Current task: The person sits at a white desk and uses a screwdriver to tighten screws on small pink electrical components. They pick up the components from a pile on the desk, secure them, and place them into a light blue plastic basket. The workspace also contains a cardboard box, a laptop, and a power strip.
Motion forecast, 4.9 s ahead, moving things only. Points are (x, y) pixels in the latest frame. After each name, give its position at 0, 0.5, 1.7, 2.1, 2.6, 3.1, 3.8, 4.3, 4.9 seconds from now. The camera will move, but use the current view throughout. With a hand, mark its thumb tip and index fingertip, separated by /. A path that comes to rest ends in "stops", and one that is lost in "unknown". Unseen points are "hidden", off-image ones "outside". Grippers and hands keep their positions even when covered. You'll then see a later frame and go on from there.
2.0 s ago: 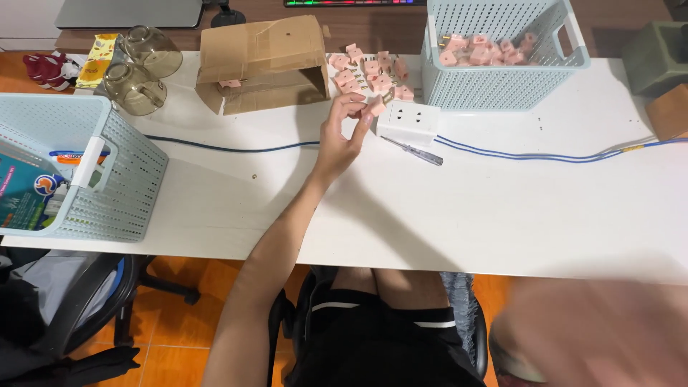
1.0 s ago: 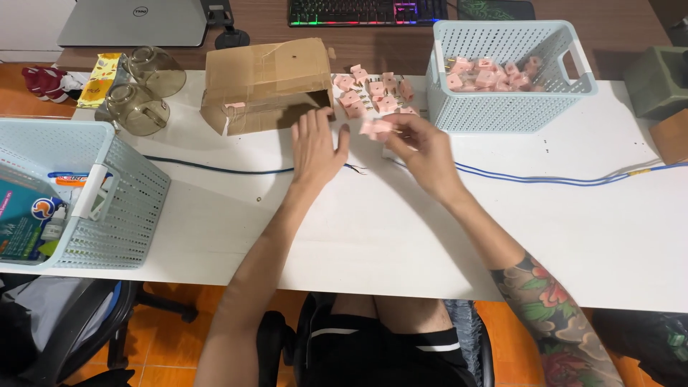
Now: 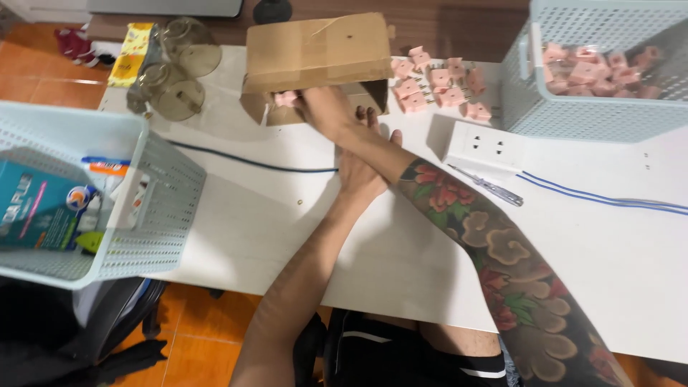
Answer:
small pink electrical plug: (285, 98) (268, 103) (282, 106) stops
dark blue cable with stripped end: (263, 166) (263, 166) (291, 173) (297, 175) (310, 181) stops
left hand: (366, 153)/(342, 124) (395, 143)/(367, 115) (445, 203)/(438, 193) (454, 193)/(438, 194) (466, 199)/(444, 203) (459, 196)/(434, 206) stops
right hand: (287, 102)/(291, 95) (281, 101)/(283, 97) (458, 201)/(456, 194) (468, 191)/(465, 190) (477, 189)/(473, 191) (473, 196)/(472, 191) stops

